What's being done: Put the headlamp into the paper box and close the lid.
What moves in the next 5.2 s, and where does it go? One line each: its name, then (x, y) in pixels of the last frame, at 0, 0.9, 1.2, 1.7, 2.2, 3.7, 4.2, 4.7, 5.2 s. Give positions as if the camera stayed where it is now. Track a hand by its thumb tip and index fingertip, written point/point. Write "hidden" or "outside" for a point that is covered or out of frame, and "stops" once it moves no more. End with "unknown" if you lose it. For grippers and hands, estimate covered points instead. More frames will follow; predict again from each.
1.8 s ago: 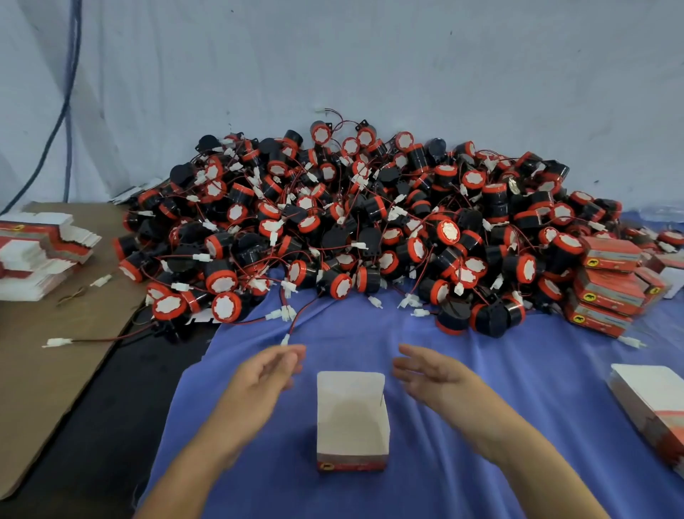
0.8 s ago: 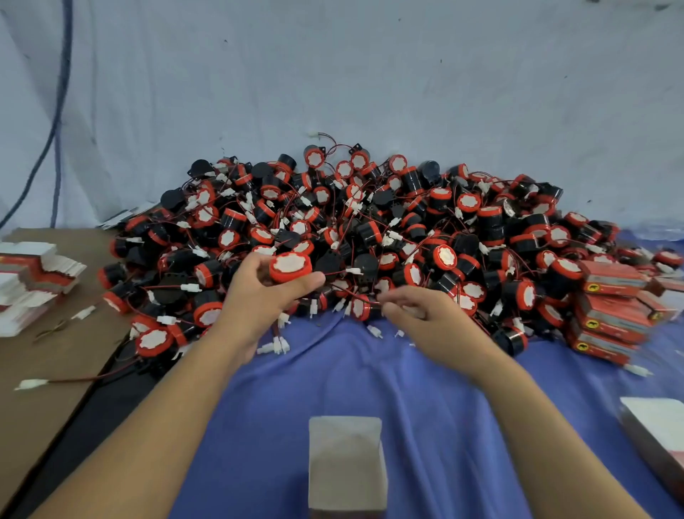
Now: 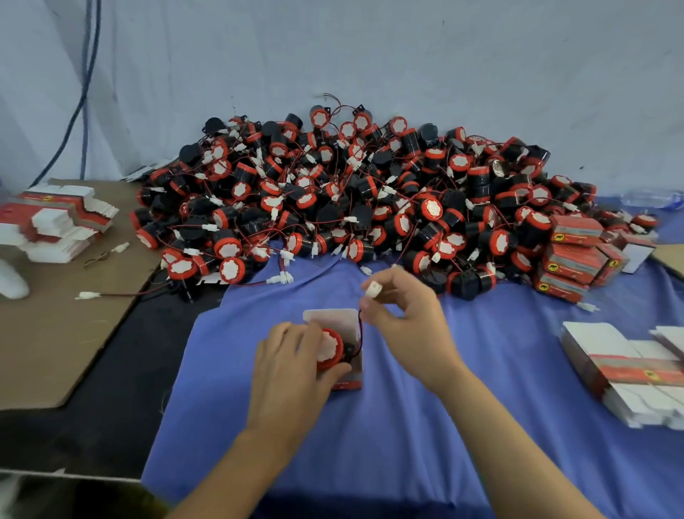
red and white paper box: (340, 358) (330, 337) (322, 343) (332, 335) (334, 333) (339, 368) (342, 367) (340, 378) (342, 375)
left hand: (346, 370)/(324, 348) (326, 382)/(330, 360) (330, 377)/(335, 351) (318, 377)/(316, 345) (321, 370)/(320, 346) (320, 386)/(317, 350) (332, 389)/(334, 358) (327, 387)/(333, 368) (325, 383)/(334, 369)
right hand: (366, 300)/(367, 296) (299, 349)/(312, 352) (303, 346)/(320, 347) (310, 354)/(311, 352) (316, 347)/(313, 349) (353, 384)/(350, 351) (353, 378)/(353, 347) (354, 379)/(346, 358) (356, 379)/(348, 356)

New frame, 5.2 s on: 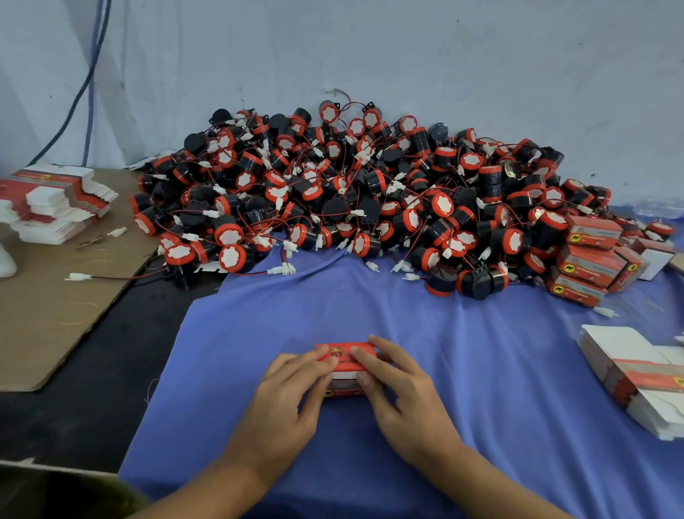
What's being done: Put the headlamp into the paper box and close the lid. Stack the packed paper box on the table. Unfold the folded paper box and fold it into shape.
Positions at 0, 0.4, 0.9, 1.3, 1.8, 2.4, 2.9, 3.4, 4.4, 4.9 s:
red and white paper box: (345, 369) (347, 368) (346, 368) (343, 366) (345, 353) (577, 239) (598, 231) stops
red and white paper box: hidden hidden hidden hidden hidden hidden hidden (641, 369) (660, 342) (518, 281)
left hand: (327, 376)/(337, 361) (330, 376)/(333, 367) (330, 378)/(334, 371) (334, 379)/(328, 383) (329, 375)/(342, 365) (575, 263)/(570, 230) (593, 253)/(587, 226) (641, 277)/(651, 265) (660, 385)/(642, 283) (539, 370)/(495, 233)
right hand: (362, 373)/(352, 348) (377, 372)/(359, 351) (375, 371)/(365, 365) (371, 386)/(362, 370) (371, 379)/(350, 349) (560, 269)/(601, 223) (572, 271)/(600, 229) (672, 282)/(645, 255) (652, 333)/outside (547, 263)/(529, 263)

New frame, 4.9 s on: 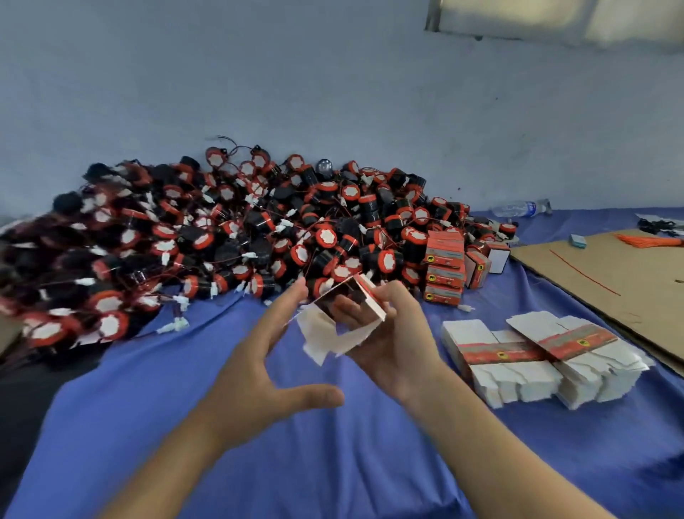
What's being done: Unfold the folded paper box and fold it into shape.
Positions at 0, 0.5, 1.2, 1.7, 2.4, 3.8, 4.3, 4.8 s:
red and white paper box: (342, 316) (245, 374) (238, 395) (220, 391) (209, 379) (241, 370) (246, 388) (249, 394)
left hand: (341, 394)/(308, 284) (231, 413)/(233, 343) (202, 450)/(209, 341) (201, 385)/(201, 343) (183, 373)/(182, 339) (210, 409)/(216, 381) (195, 398)/(191, 377) (189, 395)/(197, 378)
right hand: (360, 298)/(346, 301) (259, 337)/(244, 346) (250, 392)/(235, 373) (247, 352)/(226, 348) (189, 416)/(209, 383) (227, 408)/(268, 340) (211, 405)/(241, 355) (197, 415)/(233, 344)

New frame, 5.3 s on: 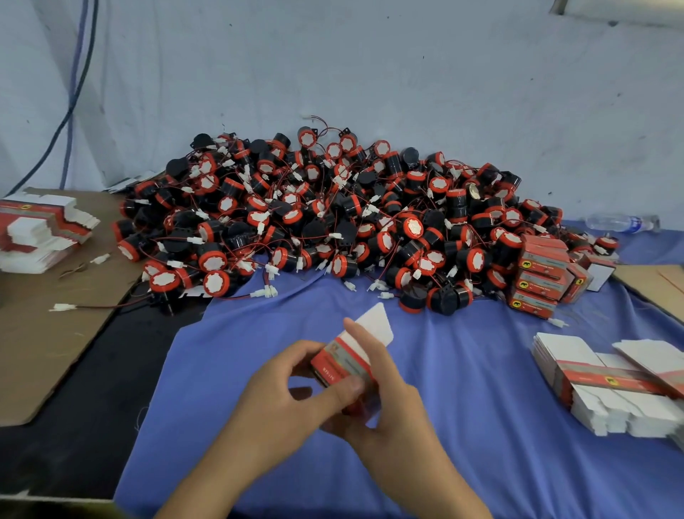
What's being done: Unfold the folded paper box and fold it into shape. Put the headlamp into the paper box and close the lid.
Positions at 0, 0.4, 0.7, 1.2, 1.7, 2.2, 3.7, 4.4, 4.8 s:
red and white paper box: (351, 362) (348, 358) (346, 385) (351, 384) (351, 384) (351, 384) (337, 357) (335, 357) (336, 364)
red and black wired headlamp: (344, 265) (344, 265) (344, 265) (344, 265) (343, 262) (317, 269) hidden hidden hidden
left hand: (365, 379)/(344, 351) (328, 389)/(322, 350) (320, 410)/(322, 362) (321, 293)/(321, 271) (340, 276)/(336, 258) (342, 284)/(314, 261) (319, 412)/(318, 376) (330, 434)/(328, 392) (330, 404)/(311, 357)
right hand: (319, 416)/(342, 324) (365, 392)/(370, 353) (371, 423)/(371, 397) (355, 290)/(357, 269) (349, 278)/(353, 262) (385, 246)/(381, 244) (302, 375)/(314, 375) (312, 384)/(316, 385) (310, 378)/(318, 380)

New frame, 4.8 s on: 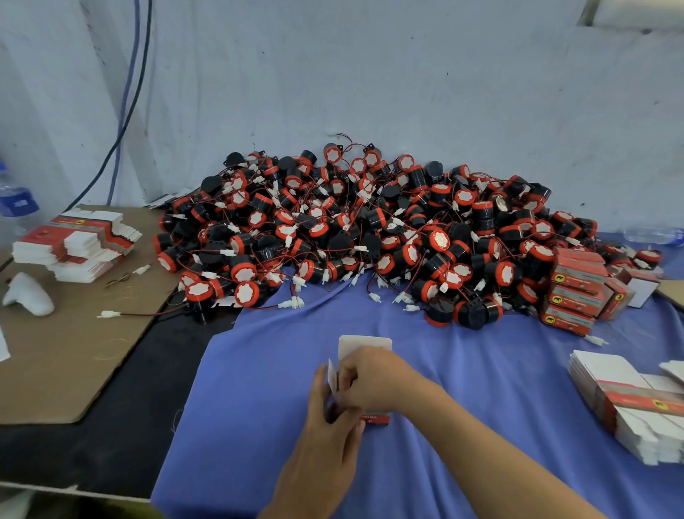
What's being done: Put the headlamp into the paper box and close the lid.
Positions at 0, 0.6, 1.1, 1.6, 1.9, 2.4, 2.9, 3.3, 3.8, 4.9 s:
red and white paper box: (361, 377) (364, 370) (366, 366) (367, 380) (364, 398) (363, 403) (365, 419) (364, 409) (364, 407) (528, 319)
left hand: (358, 416)/(339, 368) (359, 421)/(365, 384) (359, 423)/(366, 375) (358, 440)/(366, 394) (343, 403)/(343, 389) (346, 418)/(346, 388) (350, 417)/(353, 400) (350, 418)/(357, 405) (351, 429)/(354, 427) (513, 337)/(518, 309)
right hand: (338, 389)/(346, 391) (343, 391)/(349, 390) (355, 381)/(356, 382) (377, 378)/(392, 362) (372, 388)/(374, 378) (373, 419)/(381, 378) (382, 417)/(378, 395) (382, 420)/(371, 391) (383, 422)/(374, 395) (528, 343)/(535, 312)

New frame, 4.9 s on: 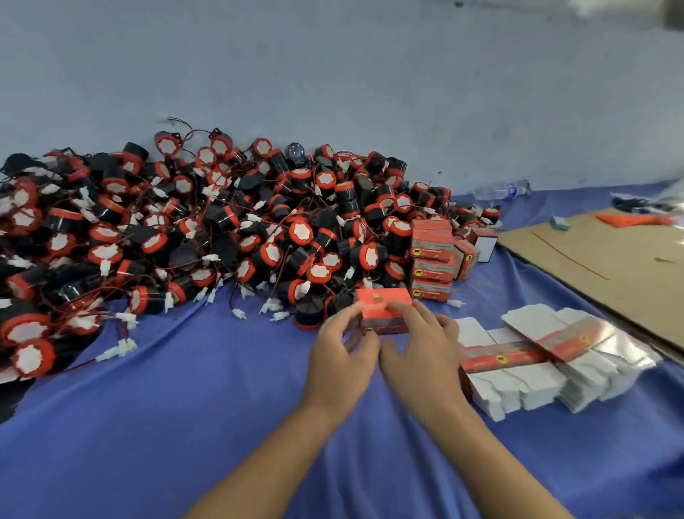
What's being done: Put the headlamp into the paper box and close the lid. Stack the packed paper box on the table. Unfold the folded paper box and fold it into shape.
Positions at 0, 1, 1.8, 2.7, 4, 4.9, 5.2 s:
red and white paper box: (383, 309) (421, 300) stops
red and white paper box: (497, 358) (481, 354) (392, 364) outside outside outside outside
left hand: (368, 334)/(369, 302) (472, 357)/(449, 368) (359, 394)/(353, 393) outside outside/(17, 493) outside outside
right hand: (382, 337)/(386, 301) (470, 356)/(467, 321) (356, 394)/(377, 315) (96, 474)/(107, 473) outside/(70, 507) outside outside/(121, 454)

